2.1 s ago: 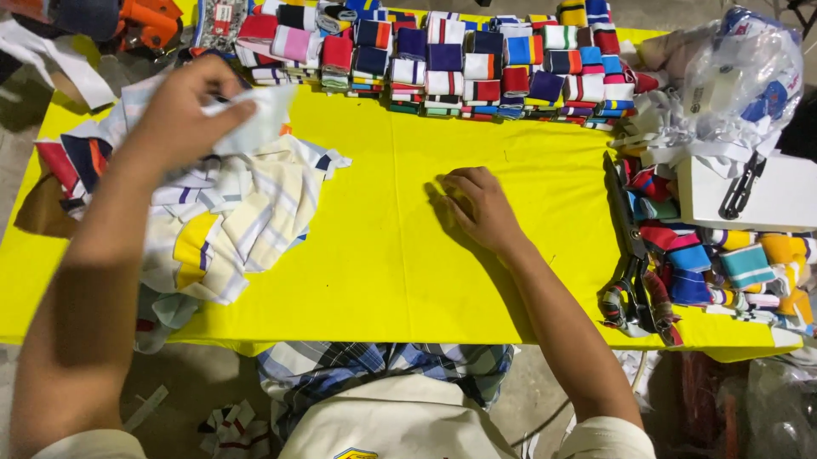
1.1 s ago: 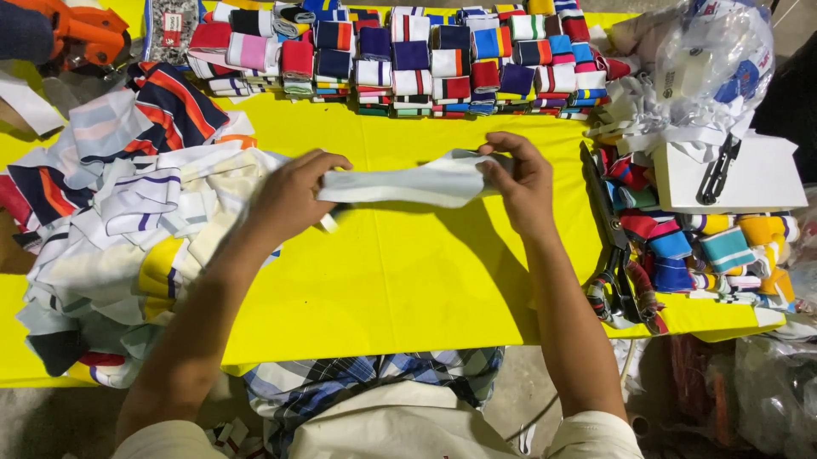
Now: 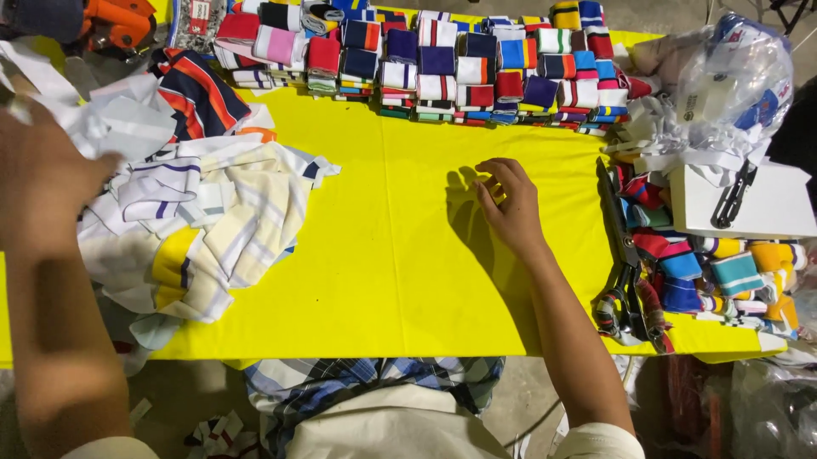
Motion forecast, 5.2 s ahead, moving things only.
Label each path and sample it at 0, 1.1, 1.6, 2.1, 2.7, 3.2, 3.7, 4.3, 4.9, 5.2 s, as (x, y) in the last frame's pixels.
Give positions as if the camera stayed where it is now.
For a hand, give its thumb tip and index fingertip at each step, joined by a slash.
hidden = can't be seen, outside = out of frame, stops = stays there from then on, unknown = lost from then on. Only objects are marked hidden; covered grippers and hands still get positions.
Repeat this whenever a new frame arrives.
white strip with purple stripe: (156, 191) (416, 232) (460, 168) (548, 181) (530, 179) stops
white strip with grey stripes: hidden (259, 215) (328, 210) (367, 192) (445, 204) (518, 195) (520, 195) (366, 241) stops
white strip with black stripe: hidden (158, 202) (158, 202) (158, 202) (445, 236) (354, 233) (291, 157) (427, 212) (427, 209) (414, 206)
left hand: (122, 154)/(20, 98) (393, 217)/(396, 199) (267, 180)/(272, 169) (312, 181)/(312, 169) (449, 249)/(444, 261) (366, 192)/(378, 197) (260, 134)/(256, 117) (416, 192)/(438, 193) (397, 169)/(421, 167) (377, 182)/(397, 142)
right hand: (475, 181)/(474, 170) (453, 209)/(455, 190) (510, 169)/(504, 162) (585, 171)/(626, 145) (467, 190)/(482, 209) (595, 210)/(615, 157) (680, 183)/(675, 155) (434, 232)/(434, 208) (442, 255)/(408, 248) (445, 234)/(406, 234)

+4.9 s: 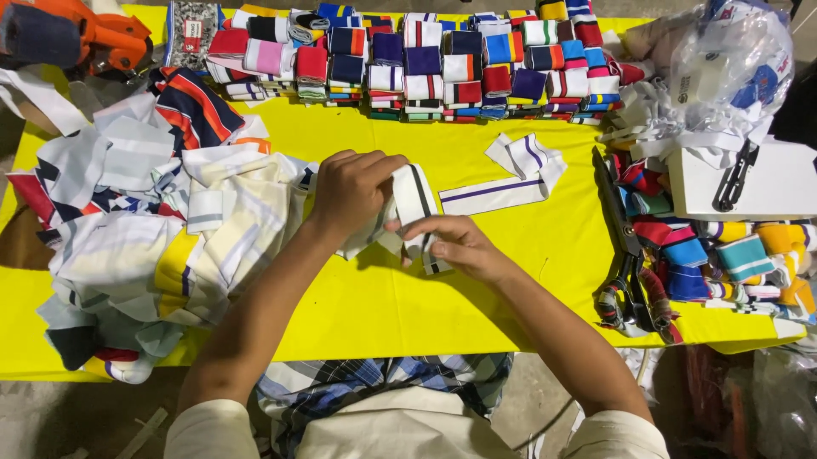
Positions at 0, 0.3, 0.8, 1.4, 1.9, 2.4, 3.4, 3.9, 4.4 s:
white strip with black stripe: (415, 201) (404, 200) (423, 227) (419, 228) (418, 227) (422, 228) (379, 217) (411, 216) (379, 180)
left hand: (388, 166)/(411, 163) (372, 181)/(388, 140) (414, 231)/(431, 201) (409, 208)/(419, 203) (416, 221)/(415, 198) (409, 221)/(426, 208) (325, 148)/(337, 129) (387, 236)/(428, 205) (372, 170)/(385, 164)
right hand: (434, 247)/(401, 242) (437, 226)/(399, 229) (446, 210)/(402, 206) (450, 209)/(400, 217) (455, 210)/(401, 219) (454, 208)/(400, 213) (463, 310)/(408, 317) (471, 218)/(425, 219) (440, 207)/(431, 194)

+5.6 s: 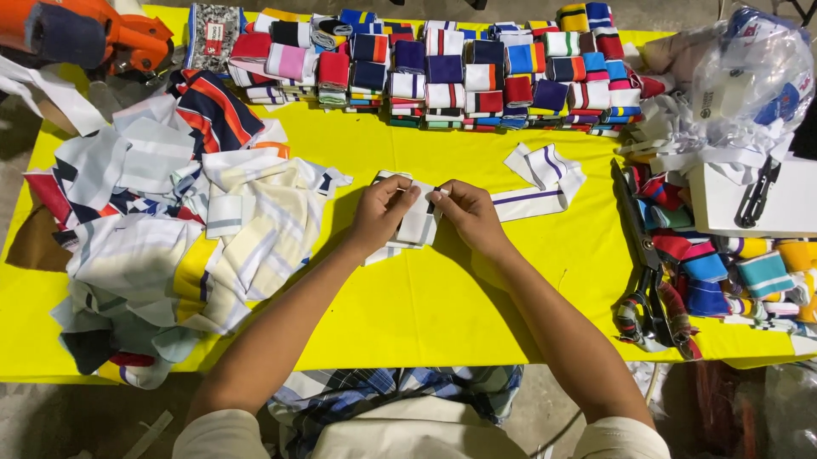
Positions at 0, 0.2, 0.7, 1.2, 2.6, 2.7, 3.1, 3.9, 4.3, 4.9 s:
right hand: (433, 196)/(429, 209) (437, 194)/(431, 202) (433, 196)/(433, 209) (440, 189)/(437, 213) (434, 198)/(429, 203) (435, 198)/(429, 203) (436, 196)/(430, 196) (443, 204)/(434, 197) (446, 201)/(431, 194) (446, 195)/(439, 181)

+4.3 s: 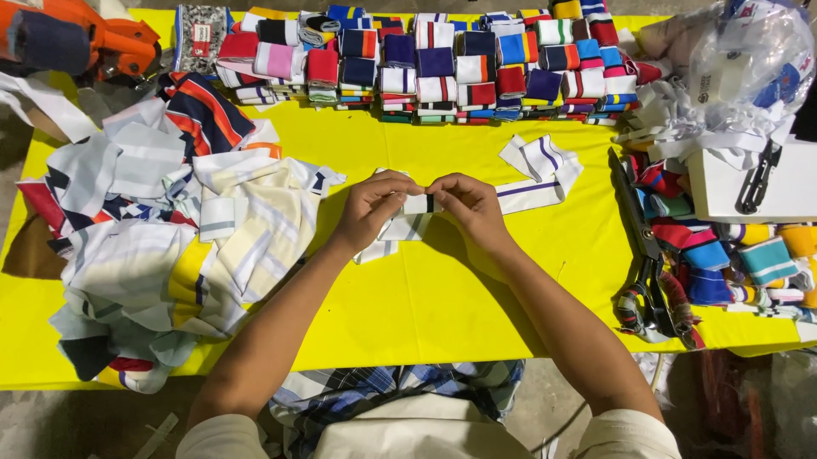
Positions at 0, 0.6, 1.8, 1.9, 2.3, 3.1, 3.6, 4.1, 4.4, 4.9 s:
white strip with black stripe: (421, 203) (415, 184) (422, 181) (420, 182) (420, 184) (417, 196) stops
left hand: (402, 194)/(420, 190) (412, 191)/(414, 187) (410, 191)/(414, 184) (409, 188)/(414, 182) (396, 186)/(409, 182) (411, 191)/(414, 165) (414, 192)/(413, 184) (413, 190)/(414, 193) (413, 189)/(415, 193) (413, 186)/(419, 185)
right hand: (438, 197)/(423, 190) (438, 190)/(430, 177) (431, 196)/(428, 187) (432, 198)/(426, 190) (437, 197)/(426, 188) (434, 198)/(425, 196) (427, 204)/(422, 201) (433, 193)/(430, 217) (435, 192)/(426, 220) (426, 203)/(421, 216)

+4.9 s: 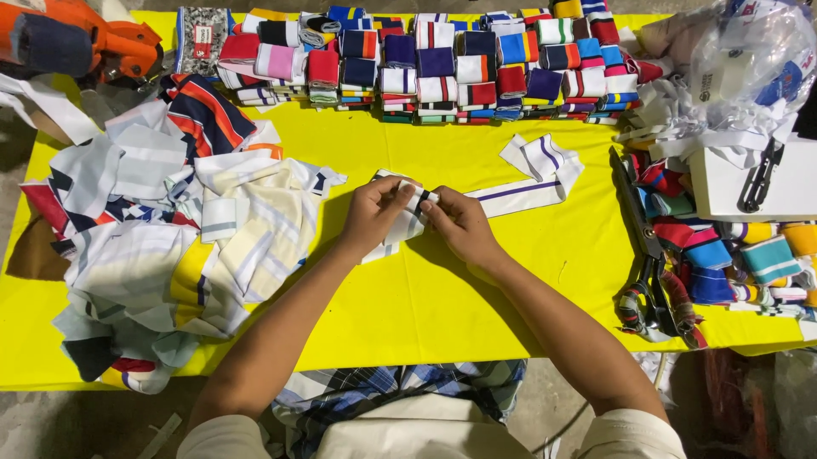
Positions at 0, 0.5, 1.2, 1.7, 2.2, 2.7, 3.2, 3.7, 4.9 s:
white strip with grey stripes: (402, 228) (404, 226) (407, 221) (390, 232) (406, 224) (410, 225) (410, 222) (408, 215) (417, 216)
white strip with black stripe: (417, 198) (417, 194) (421, 185) (421, 206) (417, 192) (419, 193) (425, 188) (423, 189) (422, 178)
left hand: (412, 187)/(418, 185) (413, 194)/(415, 194) (417, 192)/(416, 189) (400, 190)/(419, 189) (412, 192)/(414, 193) (416, 195)/(420, 192) (422, 204)/(420, 191) (406, 196)/(414, 191) (421, 173)/(421, 167)
right hand: (425, 204)/(421, 216) (429, 204)/(424, 207) (432, 198)/(425, 193) (445, 192)/(430, 192) (431, 206)/(440, 152) (431, 206)/(431, 161) (431, 201)/(426, 195) (438, 197)/(428, 190) (414, 233)/(404, 211)

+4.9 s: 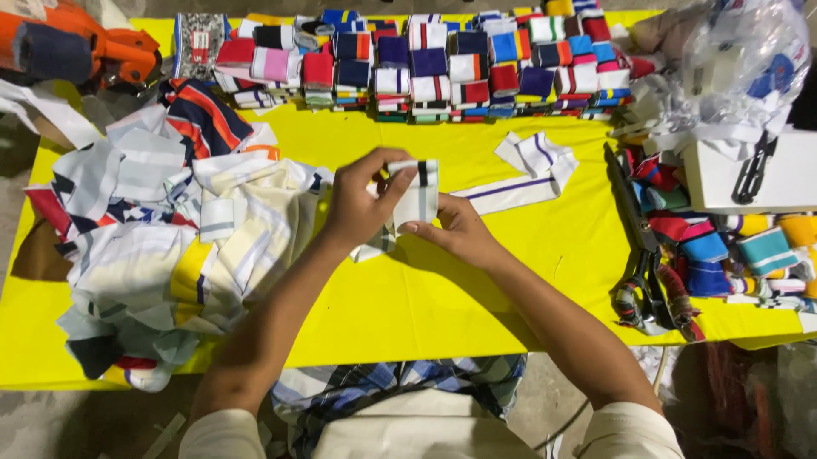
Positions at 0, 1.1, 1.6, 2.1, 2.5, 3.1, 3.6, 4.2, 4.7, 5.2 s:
white strip with grey stripes: (411, 212) (395, 197) (468, 252) (454, 238) stops
white strip with black stripe: (415, 173) (256, 2) (418, 174) (408, 174) (413, 176) (416, 189) (412, 187) (412, 185) hidden hidden
left hand: (413, 169)/(414, 163) outside (413, 170)/(415, 164) (410, 175)/(406, 164) (412, 184)/(408, 171) (406, 196)/(411, 184) (396, 181)/(410, 172) (404, 185)/(409, 185) (410, 192)/(410, 182) (400, 188)/(410, 185)
right hand: (409, 229)/(399, 207) (518, 356)/(506, 376) (433, 194)/(430, 171) (421, 182)/(416, 178) (425, 186)/(419, 177) (426, 191)/(416, 179) (430, 187)/(420, 177) (420, 194)/(414, 184) (425, 191)/(417, 180) (439, 190)/(423, 183)

